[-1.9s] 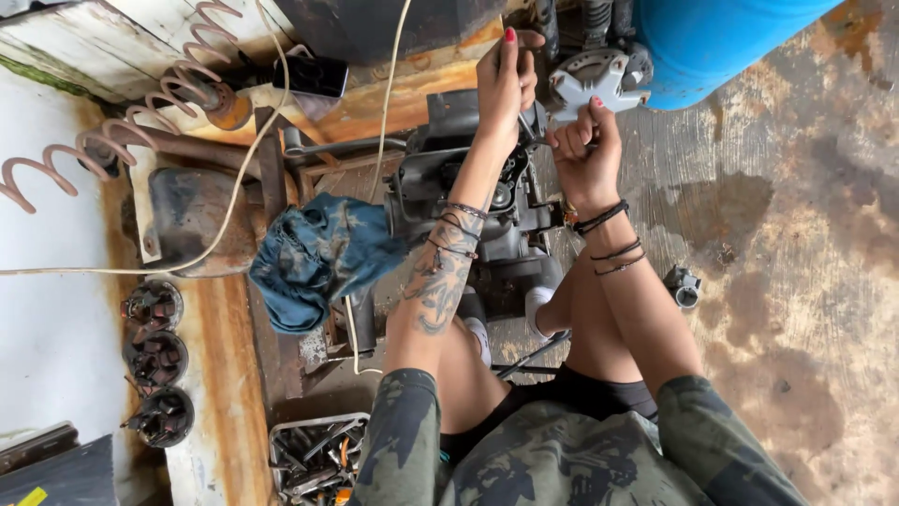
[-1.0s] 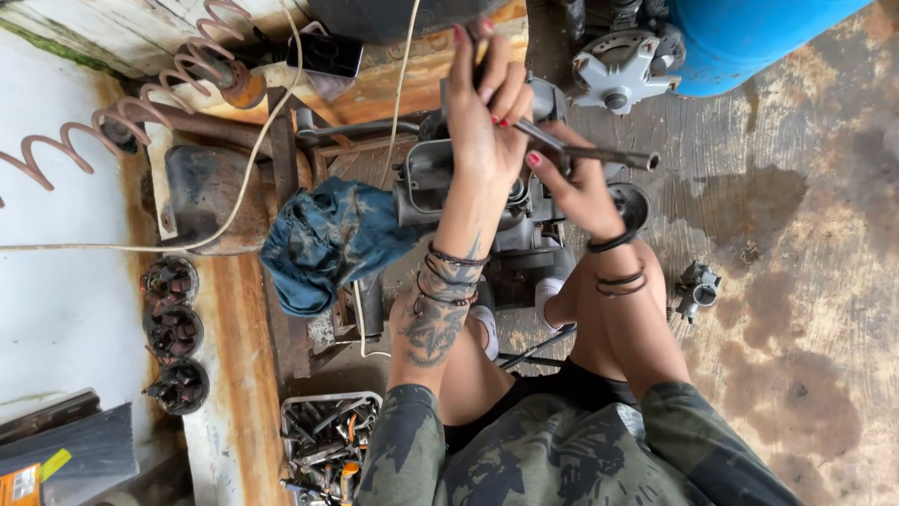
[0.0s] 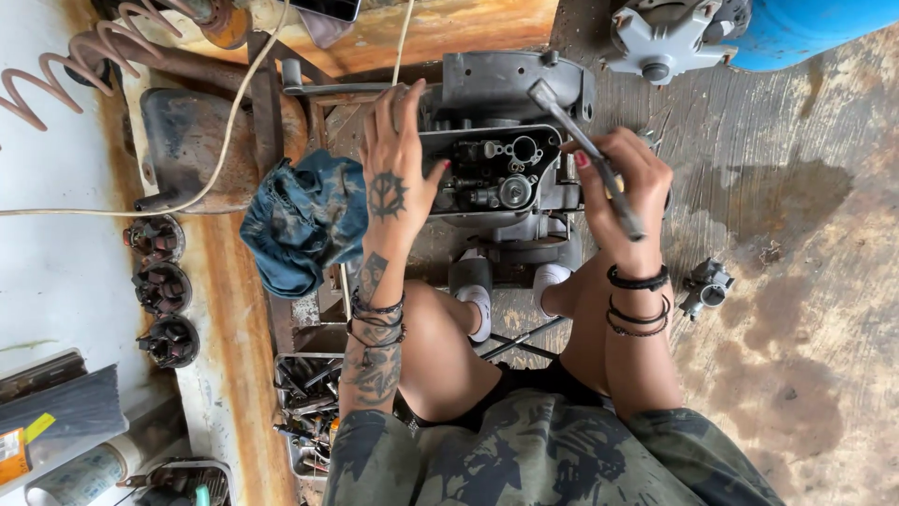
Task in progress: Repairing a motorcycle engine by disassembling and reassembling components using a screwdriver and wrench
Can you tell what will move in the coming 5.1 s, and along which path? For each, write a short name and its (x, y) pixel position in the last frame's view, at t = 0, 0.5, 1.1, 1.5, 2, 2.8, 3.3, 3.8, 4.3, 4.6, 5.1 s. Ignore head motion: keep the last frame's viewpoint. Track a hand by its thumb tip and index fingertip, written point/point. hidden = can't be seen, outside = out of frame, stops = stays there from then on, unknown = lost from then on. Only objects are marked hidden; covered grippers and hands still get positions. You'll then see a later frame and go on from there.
Y-shaped socket wrench: (590, 150) (596, 172) (819, 260) (649, 355) (613, 323) (621, 328) (656, 311) (682, 275) (680, 275) (700, 279) (700, 279)
left hand: (447, 157)/(419, 86) (430, 159)/(392, 79) (430, 146)/(413, 105) (424, 158)/(411, 124) (424, 157)/(410, 129) (422, 141)/(404, 125) (431, 157)/(419, 140) (447, 147)/(439, 133) (458, 146)/(446, 132) (454, 151)/(444, 135) (454, 154)/(447, 135)
right hand: (582, 150)/(572, 154) (559, 151)/(568, 143) (757, 225)/(756, 235) (632, 339)/(631, 345) (592, 310)/(595, 307) (602, 317)/(608, 316) (644, 293)/(647, 295) (661, 273)/(665, 276) (665, 261)/(668, 279) (694, 284)/(695, 281) (704, 296)/(708, 294)

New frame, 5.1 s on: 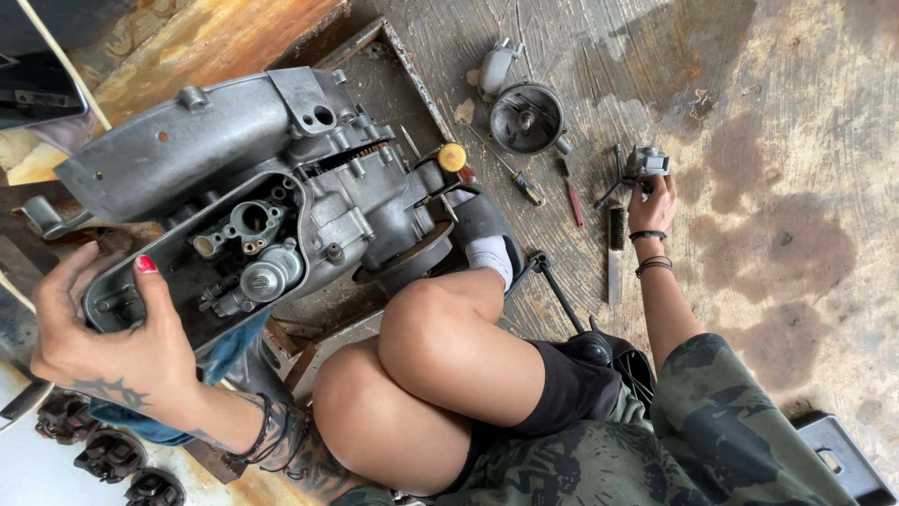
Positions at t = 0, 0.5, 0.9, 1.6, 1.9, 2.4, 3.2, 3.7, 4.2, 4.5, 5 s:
small metal sleeve bolt: hidden hidden hidden hidden hidden hidden (473, 84) outside (154, 186) (193, 202) (196, 219)
left hand: (136, 260)/(97, 249) (133, 253)/(96, 244) (127, 254)/(102, 251) (115, 261)/(99, 255) (107, 256)/(97, 252) (105, 257)/(99, 254) (138, 292)/(76, 257) (36, 278)/outside (189, 189)/(146, 201) (215, 206)/(184, 210) (220, 220)/(194, 234)
right hand: (640, 183)/(642, 179) (538, 134)/(543, 131) (532, 136)/(546, 128) (531, 150)/(548, 119) (528, 145)/(546, 117) (533, 136)/(555, 116) (500, 151)/(477, 115) (78, 371)/(52, 325) (464, 162)/(442, 147) (489, 154)/(475, 145) (542, 179)/(538, 179)

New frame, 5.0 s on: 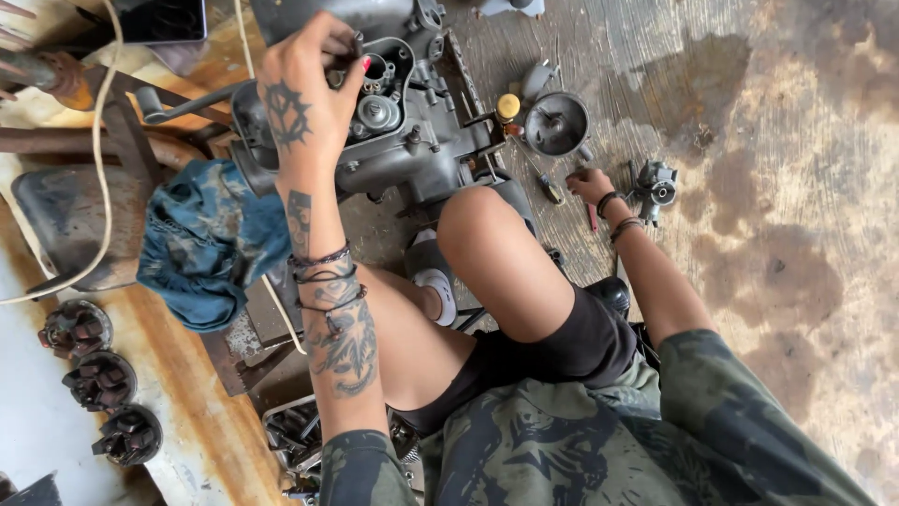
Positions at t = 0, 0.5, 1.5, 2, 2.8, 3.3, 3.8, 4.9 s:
large yellow and black screwdriver: (510, 108) (510, 108) (514, 109) outside outside outside outside outside
small metal sleeve bolt: (357, 46) (370, 61) (367, 50) hidden hidden hidden hidden hidden
left hand: (367, 59)/(355, 53) (374, 78)/(374, 50) (358, 69)/(370, 37) (328, 48)/(349, 18) (358, 21)/outside (343, 0)/outside outside (383, 52)/(363, 27)
right hand: (569, 181)/(564, 183) (551, 199)/(551, 196) (511, 119)/(530, 88) outside outside outside outside outside

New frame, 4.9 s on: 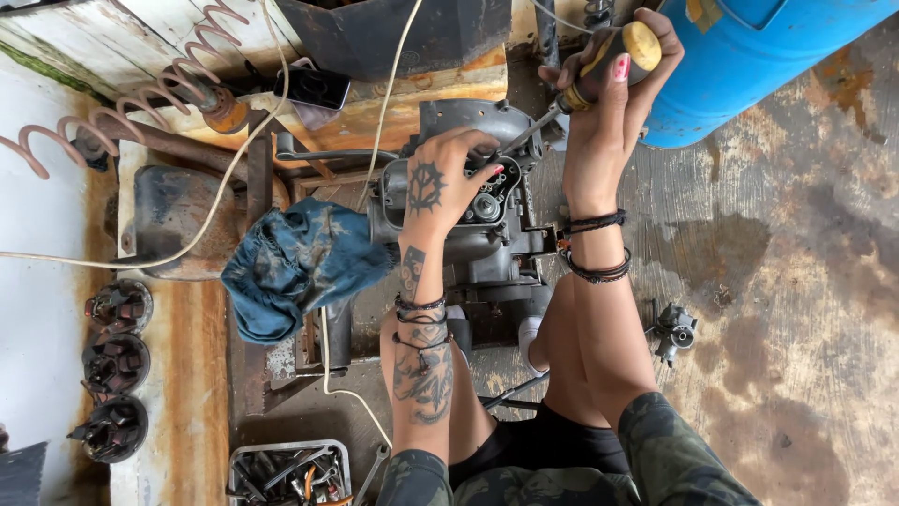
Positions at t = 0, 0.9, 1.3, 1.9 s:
right hand: (619, 65)/(631, 32) (604, 66)/(640, 32) (603, 69)/(629, 34) (601, 73)/(653, 30)

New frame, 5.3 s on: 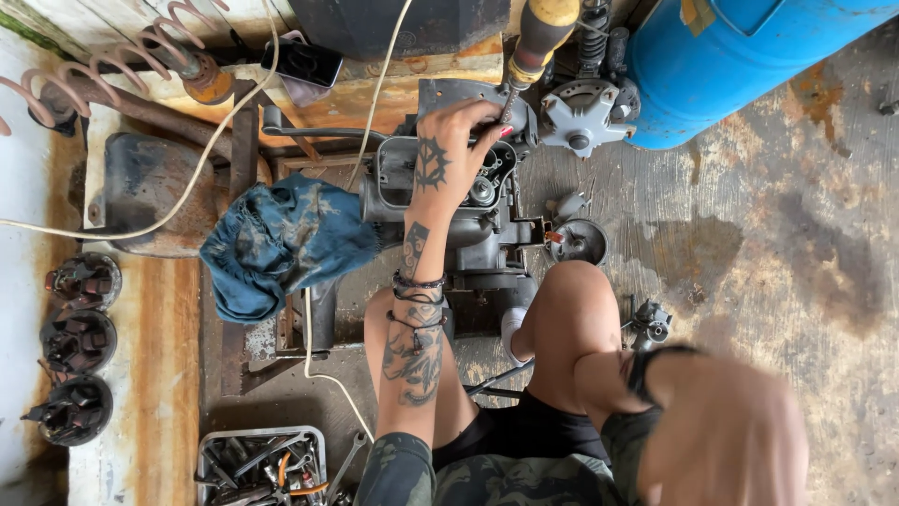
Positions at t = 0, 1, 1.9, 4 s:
large yellow and black screwdriver: (528, 62) (546, 80) hidden hidden
left hand: (516, 124)/(509, 121) (497, 147)/(487, 139) (485, 138)/(481, 127) (563, 33)/outside

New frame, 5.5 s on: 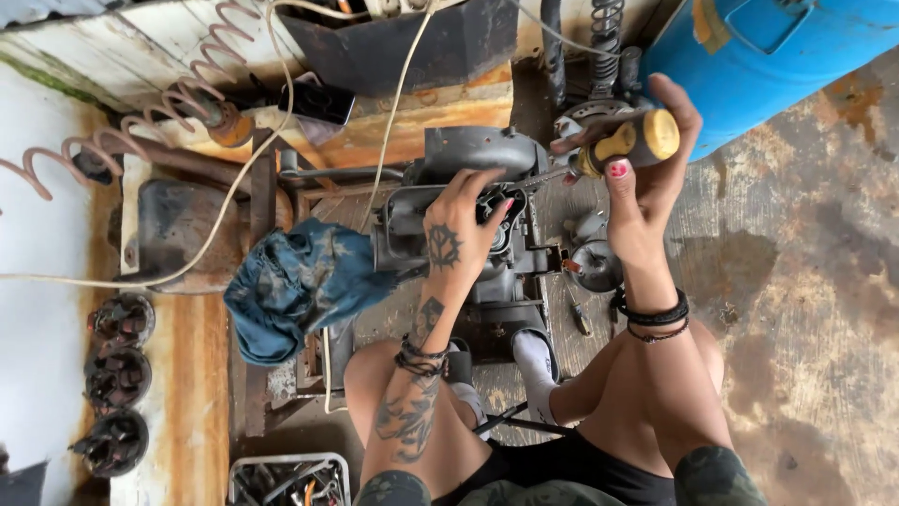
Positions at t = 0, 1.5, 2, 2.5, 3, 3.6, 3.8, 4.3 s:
large yellow and black screwdriver: (597, 157) (571, 150) (544, 137) (545, 144) (564, 129) (573, 135) (555, 130) (577, 137)
left hand: (508, 196)/(501, 174) (498, 191)/(493, 187) (516, 192)/(508, 170) (514, 176)/(514, 168) (530, 174)/(522, 155) (529, 173)/(517, 167) stops
right hand: (614, 161)/(647, 90) (586, 146)/(619, 104) (551, 133)/(589, 91) (561, 135)/(564, 57) (542, 107)/(566, 90) (545, 119)/(589, 100) (577, 133)/(557, 63) (541, 127)/(613, 99)

